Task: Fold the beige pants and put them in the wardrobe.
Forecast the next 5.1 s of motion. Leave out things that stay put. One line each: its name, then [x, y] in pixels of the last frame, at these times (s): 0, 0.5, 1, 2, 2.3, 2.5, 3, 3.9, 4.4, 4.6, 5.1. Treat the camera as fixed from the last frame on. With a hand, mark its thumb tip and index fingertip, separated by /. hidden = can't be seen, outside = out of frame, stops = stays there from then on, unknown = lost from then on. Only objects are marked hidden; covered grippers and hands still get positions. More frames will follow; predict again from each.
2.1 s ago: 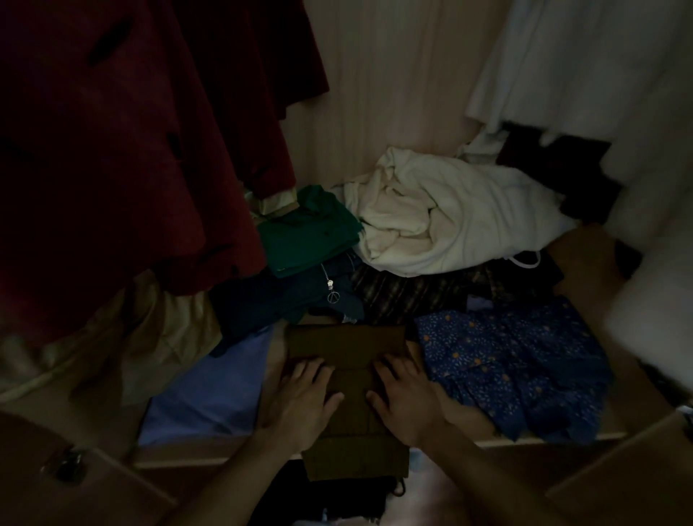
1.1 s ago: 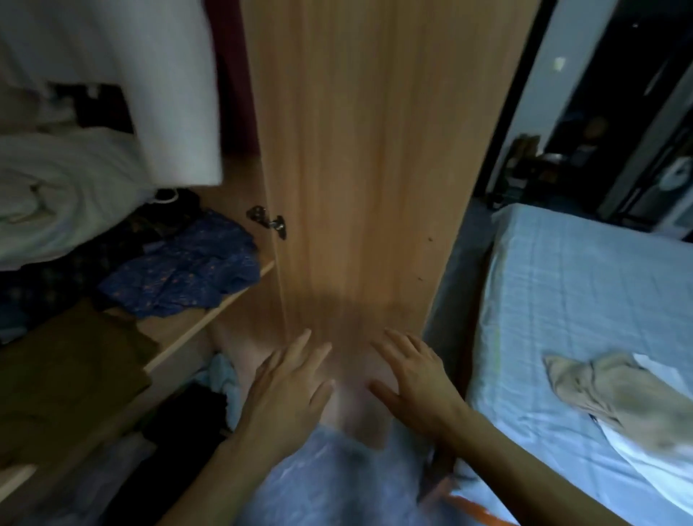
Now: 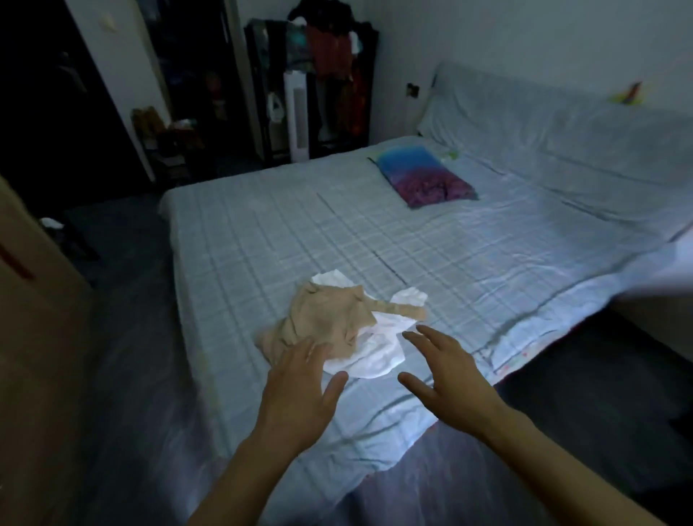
beige long-sleeved garment: [325, 318] [325, 318] [325, 318] [325, 318] [325, 318] [325, 318] [334, 324] [336, 270] [353, 232] [366, 230] [423, 212]
left hand: [341, 370]/[330, 349] [362, 360]/[352, 343] [407, 320]/[391, 318] [343, 268]/[334, 266] [345, 278]/[338, 279] [346, 280]/[344, 282] [340, 294]/[342, 290] [329, 241]/[325, 239] [339, 182]/[339, 181] [349, 174]/[351, 171] [399, 182]/[386, 181]
right hand: [398, 371]/[405, 328] [427, 356]/[434, 323] [450, 316]/[449, 291] [384, 269]/[385, 259] [373, 274]/[374, 268] [364, 286]/[365, 282] [351, 300]/[353, 298] [365, 229]/[362, 228] [380, 197]/[386, 199] [390, 201]/[392, 198] [450, 154]/[447, 148]

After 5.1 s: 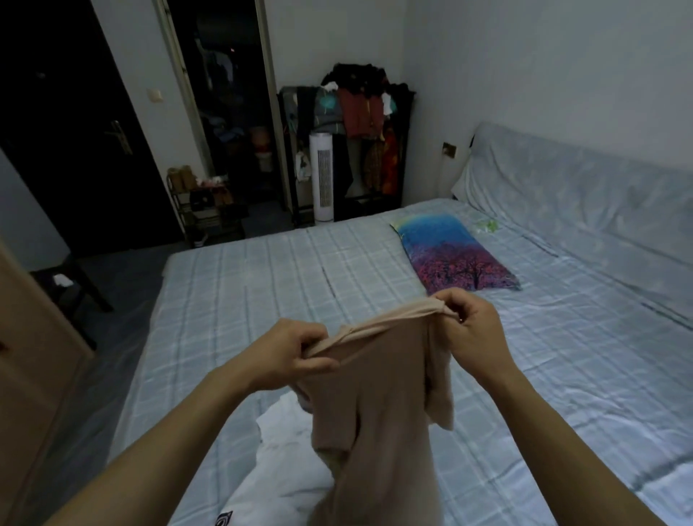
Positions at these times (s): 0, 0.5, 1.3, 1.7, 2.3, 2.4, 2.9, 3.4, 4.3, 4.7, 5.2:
beige long-sleeved garment: [379, 418] [377, 428] [378, 436] [399, 431] [376, 379] [367, 370] [357, 377] [377, 376] [356, 374] [354, 385] [347, 394]
left hand: [339, 363]/[316, 360] [379, 344]/[383, 345] [360, 359]/[349, 358] [334, 379]/[338, 372] [294, 281]/[303, 276] [293, 257]/[300, 254] [273, 261]/[279, 256] [279, 271]/[261, 268] [299, 285]/[289, 288] [353, 282]/[348, 284] [335, 301]/[344, 288]
right hand: [435, 314]/[426, 310] [389, 383]/[395, 363] [389, 313]/[386, 320] [418, 303]/[413, 310] [440, 317]/[410, 293] [440, 317]/[405, 299] [414, 321]/[430, 310] [415, 270]/[424, 249] [394, 276]/[400, 280] [349, 284]/[353, 287] [355, 303]/[350, 292]

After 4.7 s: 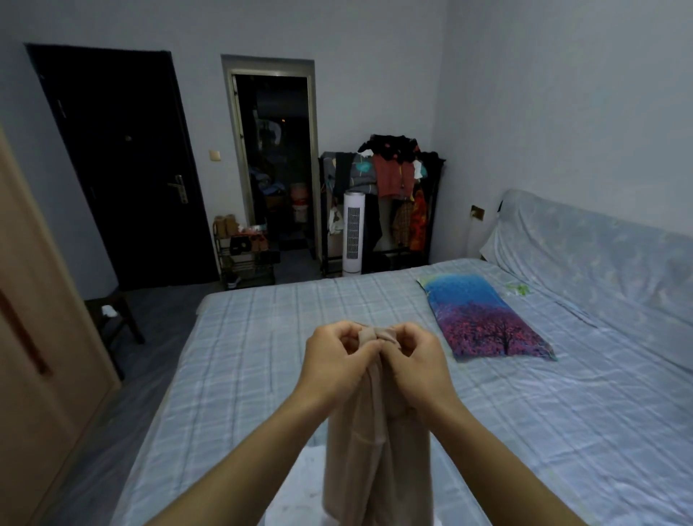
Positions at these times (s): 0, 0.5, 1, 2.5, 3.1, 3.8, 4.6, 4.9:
beige long-sleeved garment: [377, 445] [370, 454] [385, 455] [384, 438] [391, 424] [333, 433] [385, 401] [393, 392]
left hand: [382, 342]/[377, 343] [364, 359]/[373, 347] [373, 385]/[373, 356] [357, 325]/[349, 321] [360, 310]/[353, 302] [346, 310]/[340, 305] [329, 307]/[323, 301] [320, 307]/[317, 301]
right hand: [378, 342]/[381, 346] [381, 362]/[378, 351] [388, 359]/[384, 351] [434, 376]/[448, 393] [437, 375]/[447, 355] [357, 473]/[357, 456] [498, 371]/[497, 372] [502, 380]/[514, 381]

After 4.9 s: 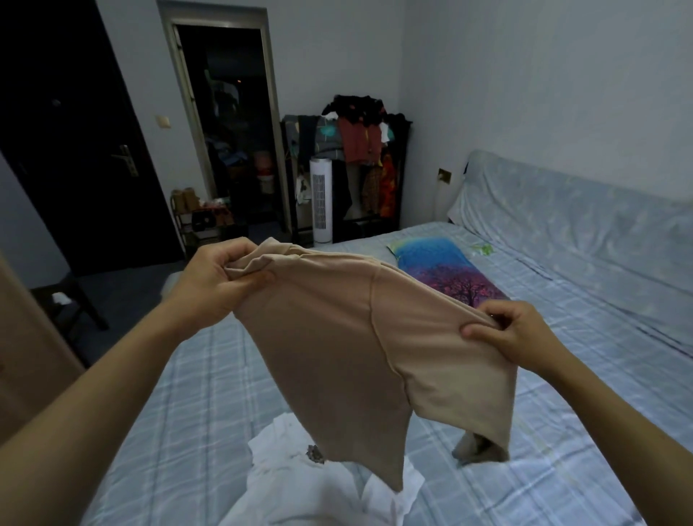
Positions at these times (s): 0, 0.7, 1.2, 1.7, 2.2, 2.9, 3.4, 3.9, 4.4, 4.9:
beige long-sleeved garment: [357, 352] [330, 386] [396, 389] [388, 331] [387, 292] [405, 458] [410, 502] [407, 489] [407, 489] [404, 477]
left hand: [275, 273]/[271, 266] [262, 309]/[267, 304] [356, 329]/[353, 328] [350, 269]/[350, 270] [348, 271]/[338, 280] [368, 519]/[381, 510] outside outside [434, 521]/[415, 502] [473, 472]/[470, 469]
right hand: [461, 332]/[472, 331] [435, 363]/[453, 365] [480, 362]/[487, 366] [454, 296]/[459, 297] [453, 295]/[463, 284] [513, 479]/[500, 473] outside [478, 514]/[476, 509] [469, 499]/[464, 479] [472, 456]/[476, 435]

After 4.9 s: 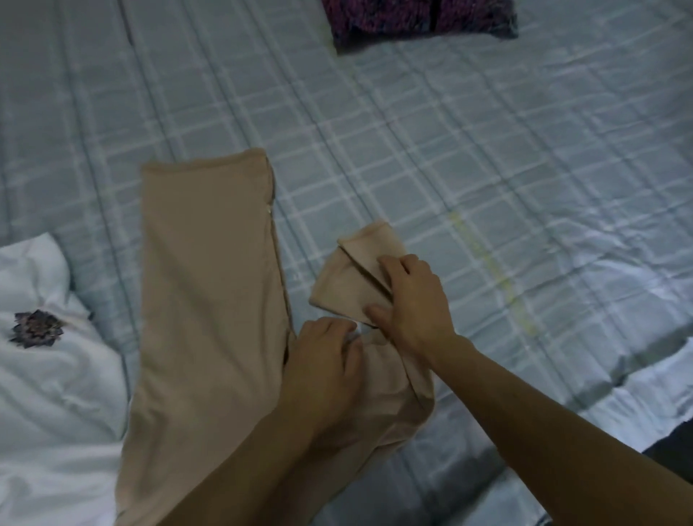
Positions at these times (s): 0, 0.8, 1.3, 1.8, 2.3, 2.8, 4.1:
beige long-sleeved garment: [233, 347] [242, 337] [249, 332] [264, 321] [265, 289] [211, 299] [207, 340]
left hand: [355, 342]/[356, 332] [369, 287]/[361, 261] [402, 275]/[413, 260] [467, 225]/[463, 203] [307, 130]/[316, 115] [153, 217]/[159, 207] [197, 353]/[210, 318]
right hand: [364, 307]/[381, 268] [400, 270]/[397, 271] [405, 270]/[408, 274] [463, 228]/[456, 233] [311, 161]/[299, 111] [184, 227]/[191, 183] [200, 357]/[221, 304]

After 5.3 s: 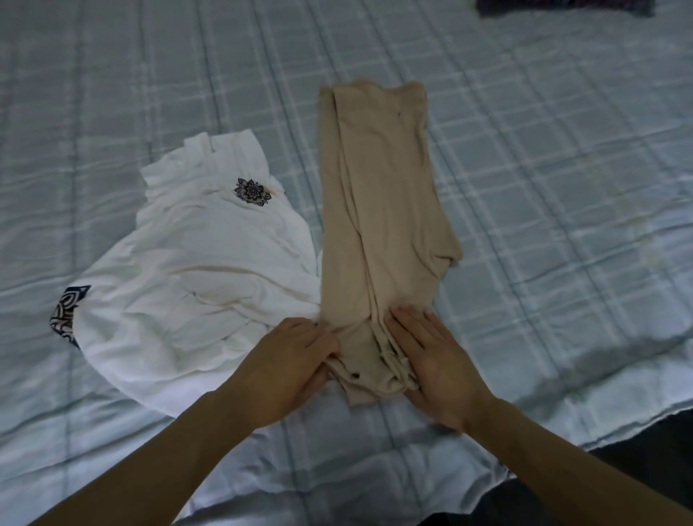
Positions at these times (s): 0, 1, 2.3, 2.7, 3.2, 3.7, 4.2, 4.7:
beige long-sleeved garment: [379, 244] [395, 223] [377, 174] [377, 174] [377, 179] [384, 204] [383, 179] [378, 172]
left hand: [326, 374]/[333, 360] [359, 257]/[357, 256] [367, 168]/[364, 145] [374, 185]/[367, 164] [350, 251]/[368, 217] [357, 254]/[375, 245] [342, 178]/[347, 164] [338, 131]/[340, 130]
right hand: [394, 383]/[391, 320] [440, 281]/[450, 295] [375, 174]/[378, 143] [390, 198]/[392, 166] [413, 248]/[403, 210] [438, 269]/[431, 248] [431, 178]/[436, 159] [418, 128]/[418, 114]

